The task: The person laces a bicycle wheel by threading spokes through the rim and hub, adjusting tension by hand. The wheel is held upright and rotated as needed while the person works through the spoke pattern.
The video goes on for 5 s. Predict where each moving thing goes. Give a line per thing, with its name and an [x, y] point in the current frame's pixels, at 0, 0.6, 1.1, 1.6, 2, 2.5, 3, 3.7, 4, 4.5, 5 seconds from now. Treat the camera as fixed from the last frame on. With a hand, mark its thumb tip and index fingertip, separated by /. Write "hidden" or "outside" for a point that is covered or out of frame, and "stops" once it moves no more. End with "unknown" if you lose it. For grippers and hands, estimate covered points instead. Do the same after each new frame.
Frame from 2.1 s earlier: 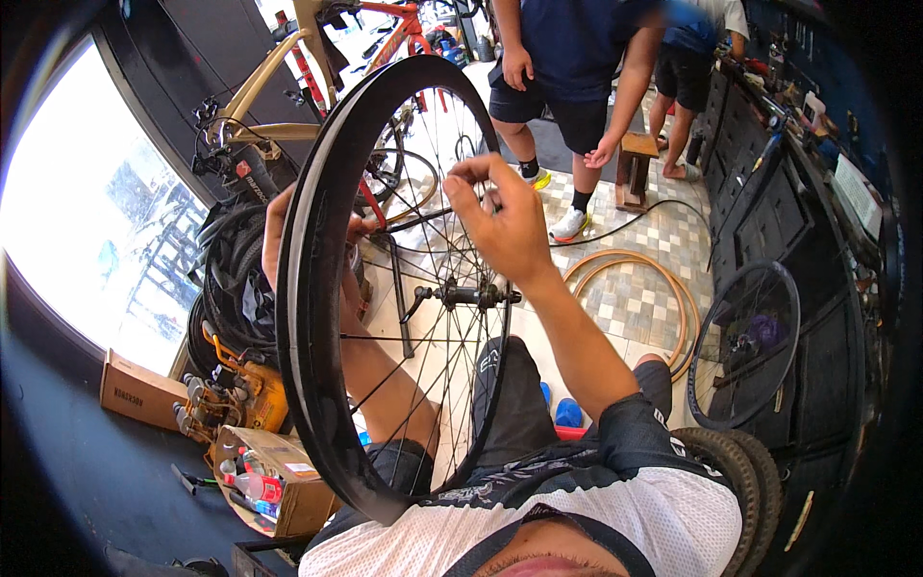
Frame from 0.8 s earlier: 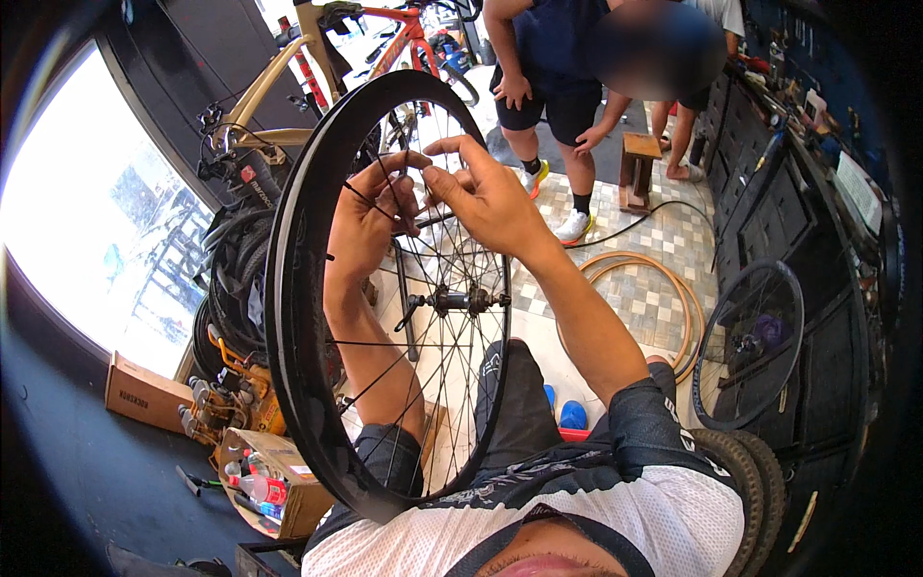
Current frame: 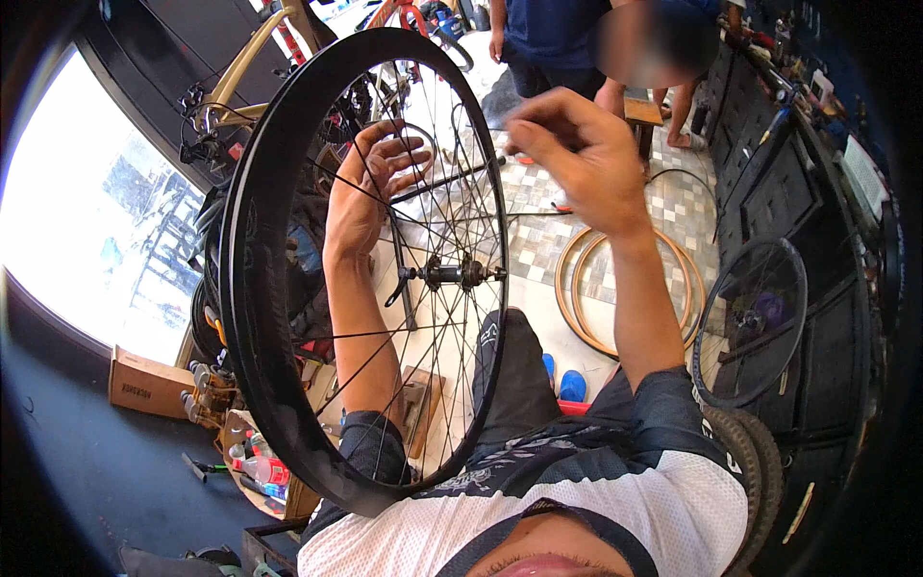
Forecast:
thin black spoke: [469, 162] [498, 257] [455, 250] [432, 257] [429, 249] [426, 253] [413, 222] [487, 220] [478, 226] [541, 155] [398, 244]
left hand: [382, 151]/[402, 127] [396, 152]/[431, 139] [417, 169]/[432, 140] [407, 274]/[414, 266] [399, 275]/[409, 265] [388, 267]/[390, 263] [379, 237]/[383, 228] [315, 251]/[329, 185] [285, 271]/[304, 201] [271, 267]/[310, 219] [286, 260]/[322, 200]
right hand: [513, 133]/[512, 124] [541, 262]/[548, 253] [467, 272]/[472, 258] [462, 273]/[461, 257] [453, 248]/[452, 241] [464, 246]/[465, 237] [457, 245]/[444, 221] [469, 230]/[447, 223] [459, 235]/[438, 231] [519, 164]/[492, 174] [451, 259]/[436, 221]

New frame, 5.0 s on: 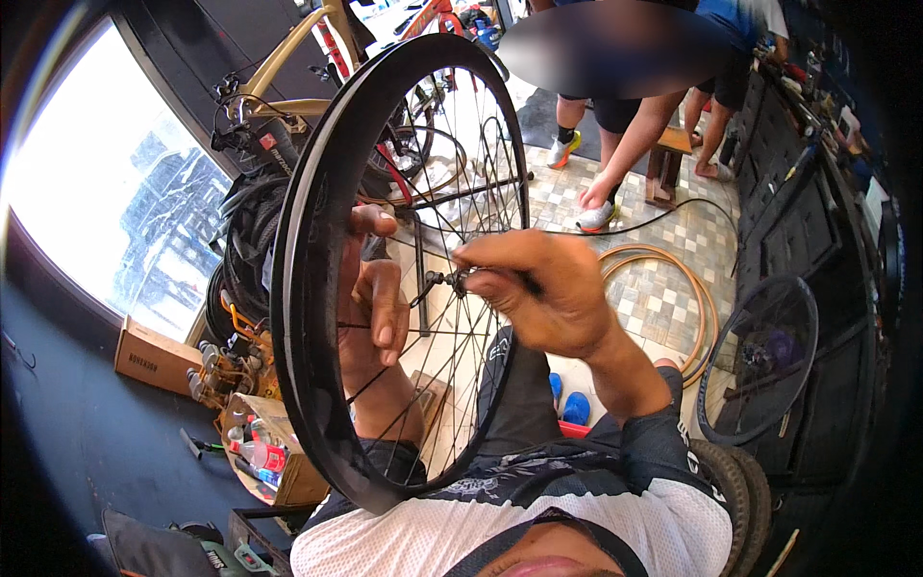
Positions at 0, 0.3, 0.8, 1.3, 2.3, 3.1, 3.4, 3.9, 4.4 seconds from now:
black deep-rim bicycle wheel: [401, 274] [400, 274] [404, 277] [405, 283] [405, 282] [417, 279] [404, 286] [418, 277] [426, 264]
thin black spoke: [433, 254] [399, 255] [403, 256] [399, 259] [401, 258] [419, 245] [402, 268] [404, 272] hidden
thin black spoke: hidden hidden hidden hidden hidden hidden hidden [473, 180] [455, 196]
left hand: [323, 253]/[365, 201] [327, 257]/[365, 210] [336, 256]/[369, 208] [337, 255]/[369, 220] [336, 252]/[362, 211] [347, 247]/[379, 210] [318, 267]/[369, 220] [401, 135]/[440, 111] [370, 198]/[395, 171]
right hand: [480, 274]/[471, 237] [438, 289]/[425, 256] [431, 292]/[422, 259] [420, 288]/[431, 267] [420, 292]/[427, 262] [445, 264]/[426, 243] [497, 157]/[492, 139] [484, 181]/[476, 173] [478, 201]/[472, 184]

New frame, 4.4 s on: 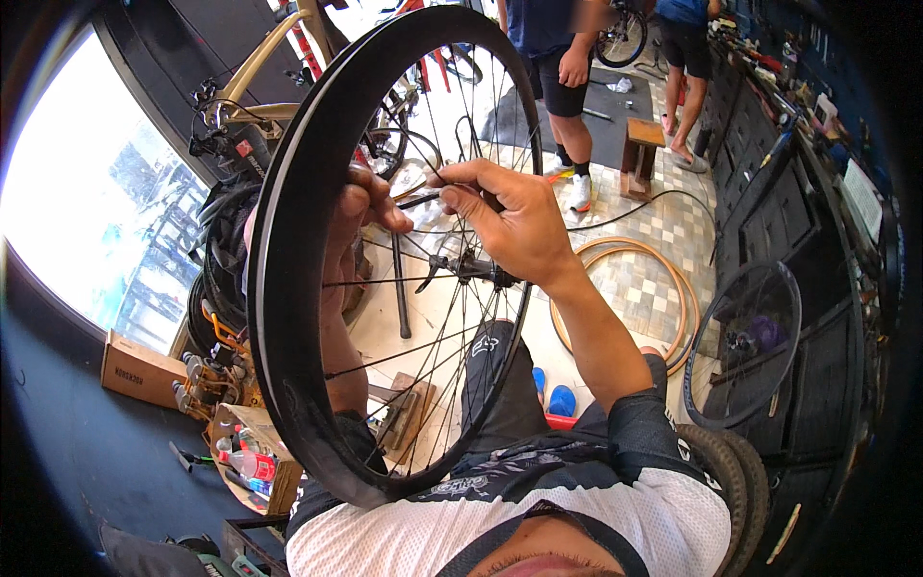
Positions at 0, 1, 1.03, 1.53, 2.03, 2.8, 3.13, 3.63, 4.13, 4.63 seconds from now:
black deep-rim bicycle wheel: [395, 257] [394, 252] [394, 251] [388, 249] [387, 253] [415, 260] [431, 251] [427, 258] [429, 254] [389, 251]
thin black spoke: [421, 190] [395, 240] [399, 247] [389, 233] [389, 236] [346, 239] [359, 228] [343, 220] [407, 186] [414, 199]
left hand: [337, 195]/[361, 168] [349, 223]/[359, 188] [345, 221]/[359, 186] [359, 214]/[350, 158] [362, 217]/[366, 162] [285, 206]/[297, 194] [294, 194]/[310, 187] [281, 209]/[311, 168] [297, 222]/[327, 190] [275, 222]/[287, 194]
right hand: [445, 195]/[438, 179] [410, 263]/[398, 243] [410, 265]/[398, 244] [412, 260]/[397, 241] [413, 262]/[402, 244] [380, 266]/[393, 245] [389, 264]/[402, 229] [374, 246]/[392, 215] [430, 206]/[445, 198] [425, 221]/[435, 212]

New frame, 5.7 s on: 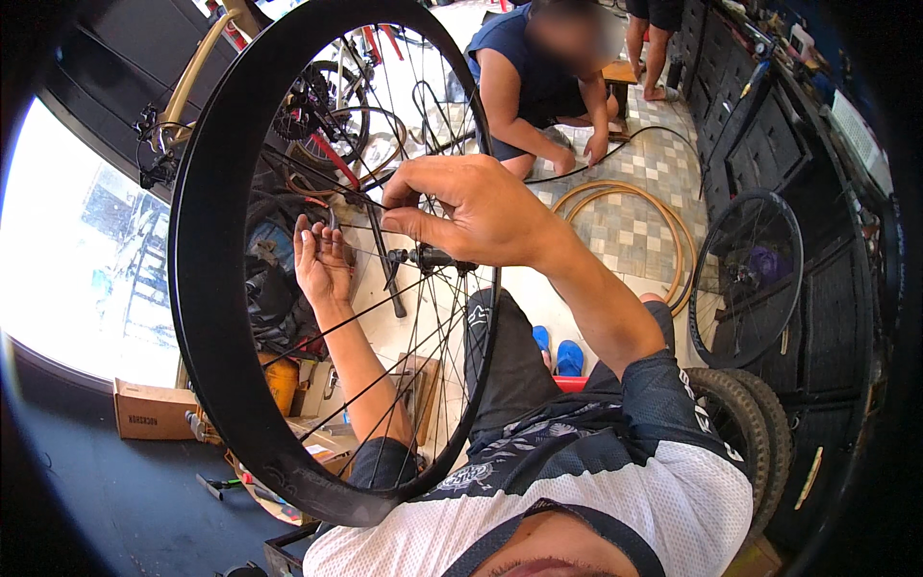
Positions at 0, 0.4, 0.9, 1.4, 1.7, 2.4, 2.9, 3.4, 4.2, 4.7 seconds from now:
black deep-rim bicycle wheel: [336, 260] [334, 258] [340, 262] [337, 262] [333, 268] [357, 254] [354, 257] [347, 261] [334, 274] [326, 283]
thin black spoke: [358, 199] [353, 205] hidden hidden hidden [395, 232] [376, 238] [343, 261] [346, 246] [332, 241]
left hand: [303, 234]/[303, 217] [338, 230]/[343, 222] [396, 261]/[399, 258] [383, 258]/[395, 250] [367, 253]/[389, 242] [294, 248]/[290, 185] [249, 282]/[260, 222] [233, 274]/[266, 227] [251, 257]/[270, 201] [246, 254]/[266, 214]
right hand: [390, 226]/[394, 204] [386, 230]/[388, 205] [461, 275]/[467, 260] [499, 294]/[486, 275] [579, 281]/[575, 274] [465, 230]/[457, 224] [450, 245]/[446, 232] [428, 280]/[399, 249] [427, 264]/[391, 238] [412, 258]/[380, 232]

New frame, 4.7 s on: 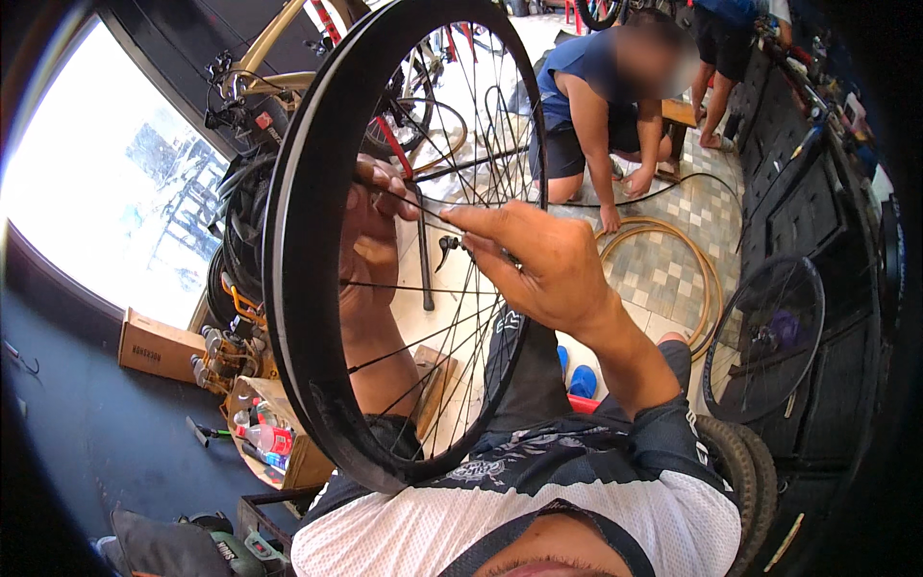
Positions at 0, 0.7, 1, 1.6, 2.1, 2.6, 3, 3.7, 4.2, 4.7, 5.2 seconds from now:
black deep-rim bicycle wheel: [405, 242] [400, 247] [401, 244] [408, 237] [409, 241] [421, 237] [411, 242] [420, 235] [452, 217] [462, 210] [437, 222]
thin black spoke: [415, 206] [407, 212] [407, 219] [406, 214] [411, 218] [404, 226] [404, 221] [438, 198] [435, 243] [447, 245] [424, 238]
left hand: [334, 197]/[360, 165] [322, 206]/[349, 173] [317, 208]/[346, 177] [331, 203]/[355, 177] [337, 205]/[353, 175] [333, 207]/[349, 180] [331, 220]/[350, 186] [321, 175]/[359, 109] [342, 288]/[354, 225] [323, 269]/[360, 246] [338, 271]/[361, 220]
right hand: [481, 242]/[458, 210] [472, 245]/[448, 217] [443, 260]/[447, 225] [438, 249]/[438, 226] [431, 261]/[437, 228] [426, 265]/[439, 226] [441, 248]/[432, 215] [474, 228]/[471, 210] [475, 248]/[475, 236] [479, 262]/[474, 248] [468, 251]/[465, 233]

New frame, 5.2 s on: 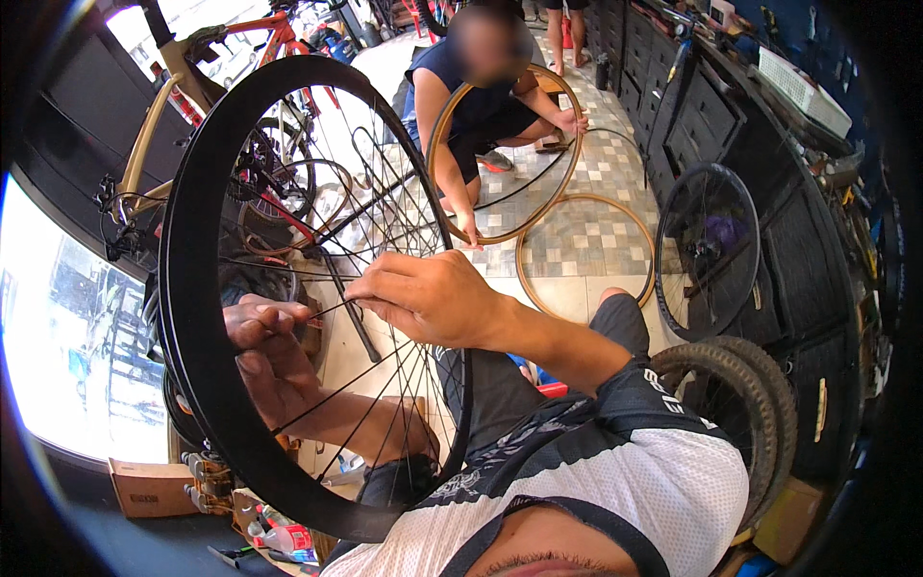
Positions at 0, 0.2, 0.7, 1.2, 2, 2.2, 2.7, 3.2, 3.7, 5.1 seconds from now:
black deep-rim bicycle wheel: [317, 299] [313, 299] [307, 294] [299, 297] [293, 298] [305, 303] [311, 312] [308, 310] [309, 296] [319, 290]
thin black spoke: [317, 314] [310, 318] [316, 312] [301, 327] [311, 335] [319, 333] [326, 335] [299, 337] [303, 327] [290, 328]
left hand: [250, 376]/[252, 323] [240, 369]/[244, 319] [248, 368]/[245, 327] [260, 380]/[248, 322] [234, 390]/[216, 349] [235, 383]/[224, 343] [239, 391]/[233, 352] [237, 389]/[225, 338] [230, 376]/[225, 339] [220, 359]/[216, 329]
right hand: [367, 307]/[357, 291] [364, 308]/[354, 292] [360, 308]/[358, 291] [353, 315]/[350, 297] [356, 320]/[347, 306] [363, 321]/[353, 307] [366, 325]/[361, 310] [350, 328]/[331, 310] [334, 325]/[342, 304] [323, 326]/[345, 306]

